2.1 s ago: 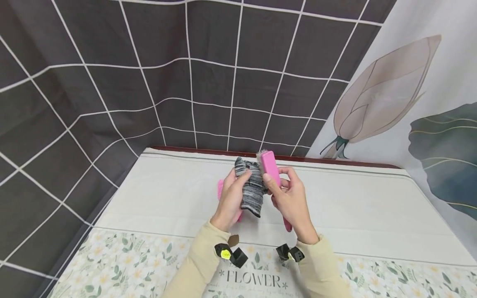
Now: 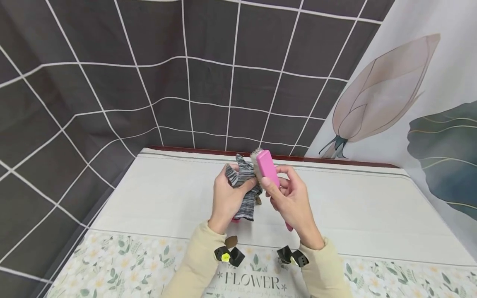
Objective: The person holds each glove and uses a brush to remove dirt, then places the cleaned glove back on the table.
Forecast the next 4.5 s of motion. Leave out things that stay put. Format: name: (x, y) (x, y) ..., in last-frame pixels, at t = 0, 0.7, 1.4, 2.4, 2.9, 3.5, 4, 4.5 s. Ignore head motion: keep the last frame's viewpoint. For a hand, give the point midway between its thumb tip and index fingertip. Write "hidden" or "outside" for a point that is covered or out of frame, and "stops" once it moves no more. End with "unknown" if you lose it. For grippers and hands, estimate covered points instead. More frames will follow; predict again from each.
gray striped knit glove: (247, 185) (246, 186) (249, 186) (251, 176) (256, 191) (239, 180) (241, 173) (241, 174)
left hand: (254, 175) (252, 177) (253, 175) (247, 167) (264, 184) (245, 173) (251, 171) (252, 172)
right hand: (270, 177) (267, 176) (276, 172) (273, 175) (275, 176) (282, 170) (265, 177) (264, 178)

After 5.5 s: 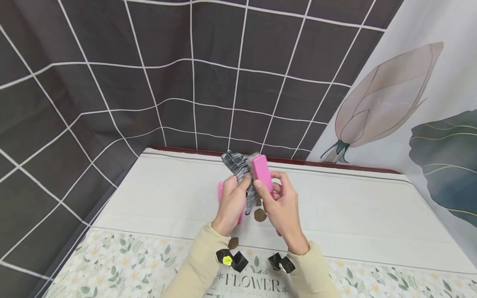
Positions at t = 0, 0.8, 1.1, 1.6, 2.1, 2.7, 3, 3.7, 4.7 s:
pink cleaning brush: (266, 186) (271, 187) (277, 187) (269, 185) (274, 188) (265, 189) (267, 189) (275, 193) (267, 190)

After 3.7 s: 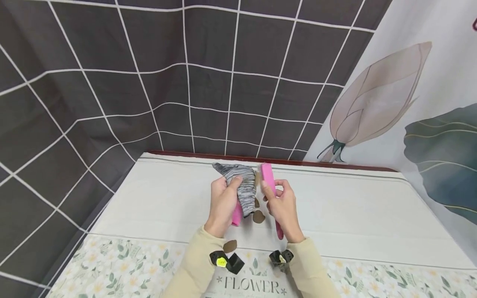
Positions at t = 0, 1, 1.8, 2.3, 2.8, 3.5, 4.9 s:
gray striped knit glove: (242, 183) (239, 181) (241, 187) (242, 184) (242, 186) (224, 184) (197, 195)
pink cleaning brush: (271, 194) (263, 191) (275, 193) (276, 182) (272, 189) (290, 189) (308, 195)
flat brown dirt piece: (258, 178) hidden (262, 176) (261, 175) (259, 183) (255, 195) (255, 195)
left hand: (245, 181) (245, 182) (236, 175) (239, 172) (238, 172) (229, 170) (187, 188)
right hand: (270, 183) (263, 183) (273, 183) (277, 176) (270, 180) (292, 178) (317, 200)

